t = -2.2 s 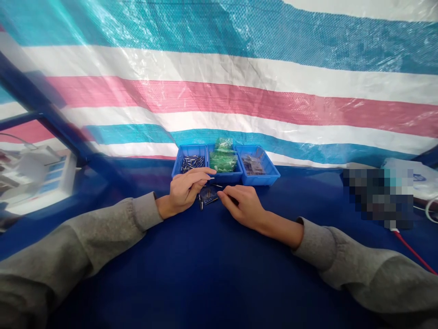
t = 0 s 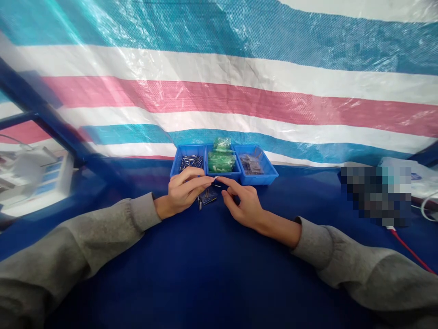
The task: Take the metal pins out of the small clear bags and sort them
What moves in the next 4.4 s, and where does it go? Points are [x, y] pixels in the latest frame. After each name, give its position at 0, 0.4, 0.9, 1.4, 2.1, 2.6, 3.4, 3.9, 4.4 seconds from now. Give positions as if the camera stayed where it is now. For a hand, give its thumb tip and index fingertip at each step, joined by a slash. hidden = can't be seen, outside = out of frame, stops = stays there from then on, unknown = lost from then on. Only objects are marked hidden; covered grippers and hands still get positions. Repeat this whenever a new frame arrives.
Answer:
left hand: [207, 184]/[213, 181] [209, 185]/[213, 183] [210, 190]/[212, 187] [205, 185]/[210, 184] [216, 192]/[213, 188] [217, 194]/[210, 185] [218, 194]/[211, 185] [217, 191]/[209, 188] [215, 191]/[207, 188]
right hand: [225, 191]/[215, 179] [224, 192]/[214, 178] [221, 199]/[210, 194] [222, 198]/[213, 200] [225, 190]/[217, 186] [223, 190]/[219, 187] [225, 189]/[223, 190] [227, 188]/[224, 189] [229, 188]/[226, 187]

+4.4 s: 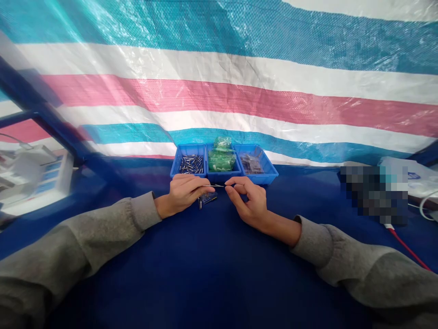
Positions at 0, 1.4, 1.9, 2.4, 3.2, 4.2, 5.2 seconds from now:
right hand: [229, 187]/[226, 186] [228, 186]/[226, 189] [225, 188]/[223, 190] [226, 187]/[223, 189] [222, 189]/[219, 191] [224, 188]/[217, 182] [228, 189]/[218, 181]

